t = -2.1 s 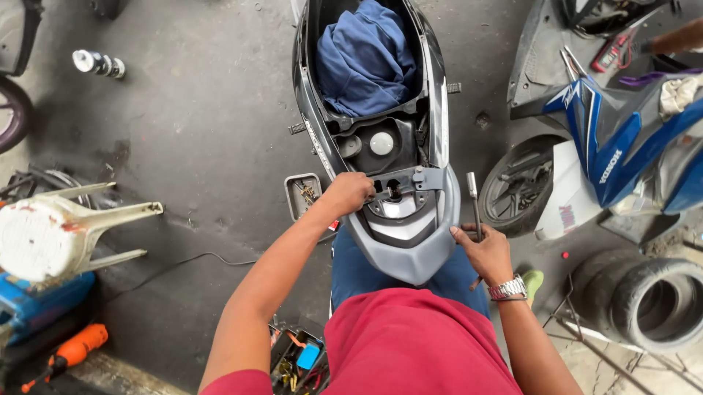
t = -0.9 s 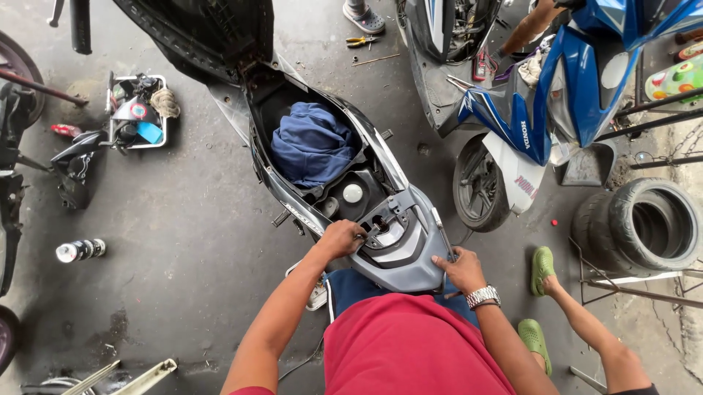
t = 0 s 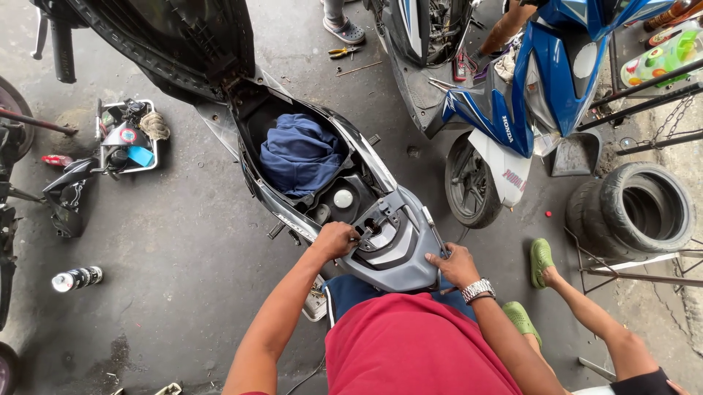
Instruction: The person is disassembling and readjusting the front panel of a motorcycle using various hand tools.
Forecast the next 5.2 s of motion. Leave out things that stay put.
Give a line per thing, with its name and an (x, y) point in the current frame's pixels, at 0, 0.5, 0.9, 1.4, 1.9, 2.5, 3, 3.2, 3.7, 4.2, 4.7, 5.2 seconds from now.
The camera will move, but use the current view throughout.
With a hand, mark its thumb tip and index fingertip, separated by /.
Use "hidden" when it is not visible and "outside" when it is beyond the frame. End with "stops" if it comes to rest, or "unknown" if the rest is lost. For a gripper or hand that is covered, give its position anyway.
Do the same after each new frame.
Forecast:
left hand: (357, 242)/(359, 239) (359, 242)/(358, 239) (357, 241)/(358, 236) (360, 240)/(358, 238) (359, 240)/(360, 238) (360, 240)/(363, 238) (359, 240)/(362, 239) (359, 241)/(361, 238) (358, 240)/(365, 234) (360, 242)/(364, 236) (358, 243)/(361, 237) (363, 219)/(367, 206)

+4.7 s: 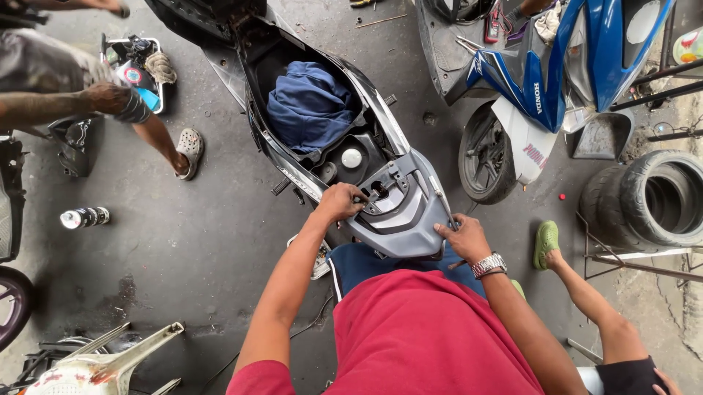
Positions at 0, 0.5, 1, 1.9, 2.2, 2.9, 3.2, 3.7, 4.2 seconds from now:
metal T-handle socket wrench: (449, 216) (452, 218) (477, 191) (484, 170) (483, 175) (505, 131) (492, 139) (488, 135) (487, 135)
left hand: (363, 207)/(367, 202) (371, 183)/(376, 170) (393, 173)/(393, 166) (397, 176)/(394, 177) (398, 175)/(394, 175) (389, 173)/(389, 175) (390, 174)/(393, 177) stops
right hand: (430, 229)/(440, 224) (441, 225)/(449, 220) (470, 202)/(469, 199) (471, 183)/(468, 182) (483, 187)/(486, 166) (487, 143)/(472, 148) (480, 139)/(475, 146) stops

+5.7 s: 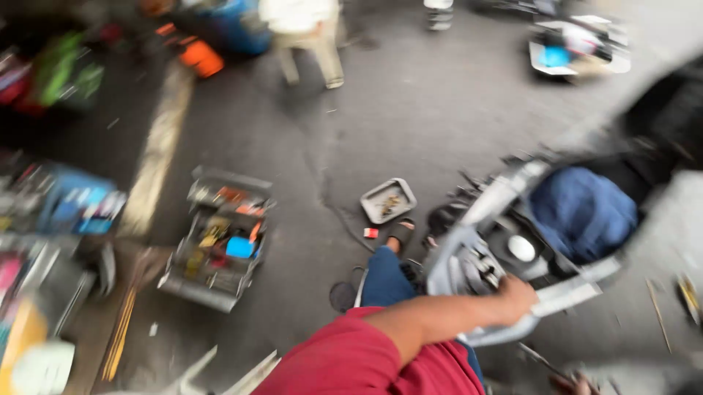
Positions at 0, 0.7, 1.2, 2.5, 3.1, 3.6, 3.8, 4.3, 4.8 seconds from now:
metal T-handle socket wrench: (549, 365) hidden hidden (600, 287) (537, 276) (535, 278) (533, 275) (531, 270) (530, 270)

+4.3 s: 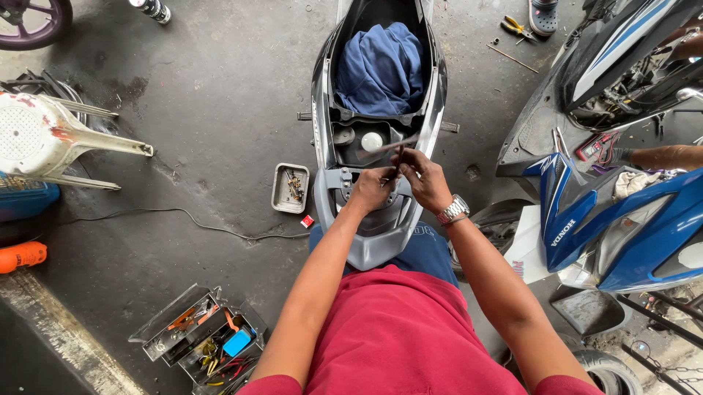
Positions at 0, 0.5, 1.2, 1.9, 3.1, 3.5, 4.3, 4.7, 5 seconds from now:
metal T-handle socket wrench: (397, 160) (398, 158) (402, 162) (410, 159) (402, 167) (402, 157) (349, 143) stops
left hand: (398, 177)/(400, 174) (402, 177)/(398, 179) (393, 176)/(393, 165) (344, 205)/(325, 192) (402, 176)/(403, 172) (404, 176)/(401, 175) (356, 160)/(350, 151) (361, 153)/(357, 149) (361, 152)/(353, 148)
right hand: (398, 164)/(395, 150) (393, 162)/(398, 159) (389, 170)/(407, 156) (397, 131)/(405, 163) (392, 161)/(411, 165) (403, 157)/(407, 159) (346, 144)/(345, 135) (340, 148)/(359, 140) (335, 128)/(359, 138)

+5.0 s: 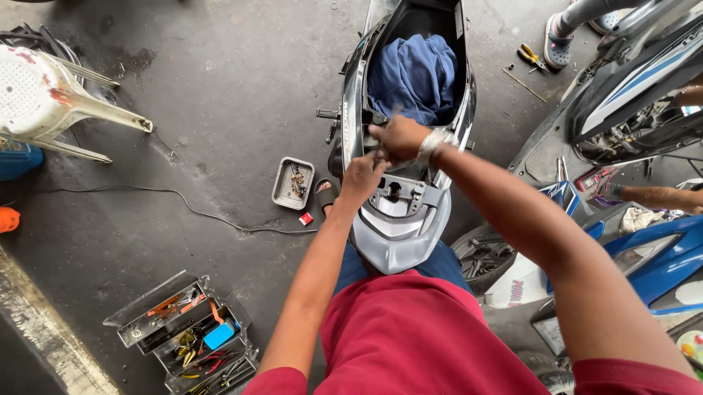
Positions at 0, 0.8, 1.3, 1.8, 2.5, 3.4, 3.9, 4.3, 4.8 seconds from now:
left hand: (387, 161)/(377, 155) (387, 161)/(383, 155) (388, 160)/(384, 168) (388, 160)/(384, 165) (385, 157)/(385, 154) (389, 157)/(384, 152) (383, 159)/(383, 164) (344, 134)/(359, 135) (373, 112)/(376, 127)
right hand: (369, 135)/(390, 147) (390, 141)/(385, 132) (395, 153)/(379, 137) (397, 153)/(384, 136) (389, 135)/(394, 134) (410, 147)/(373, 127) (375, 159)/(393, 143) (373, 161)/(389, 144) (370, 152)/(388, 143)

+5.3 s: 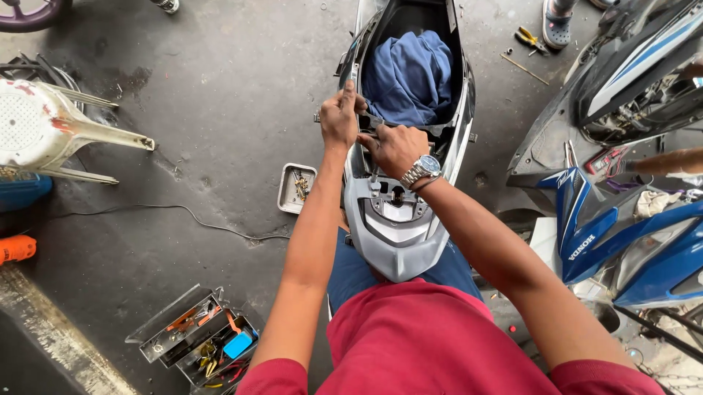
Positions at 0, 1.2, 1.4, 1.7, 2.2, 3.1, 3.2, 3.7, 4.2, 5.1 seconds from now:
metal T-handle socket wrench: (370, 123) (433, 148) (436, 147) (440, 156) (452, 151) (449, 156) (447, 158) (447, 158) (448, 164) (450, 155)
left hand: (350, 81)/(365, 104) (440, 172)/(437, 157) (440, 172)/(437, 163) (440, 170)/(435, 161) (443, 171)/(438, 166) (440, 166)/(437, 175) (439, 167)/(436, 173) (440, 172)/(436, 177) (440, 179)/(434, 183) (447, 171)/(441, 164)
right hand: (358, 136)/(385, 143) (441, 148)/(450, 144) (441, 149)/(449, 143) (436, 153)/(443, 142) (453, 144)/(462, 161) (433, 162)/(435, 147) (434, 161)/(432, 154) (439, 162)/(439, 159) (433, 163)/(438, 167) (499, 132)/(491, 124)

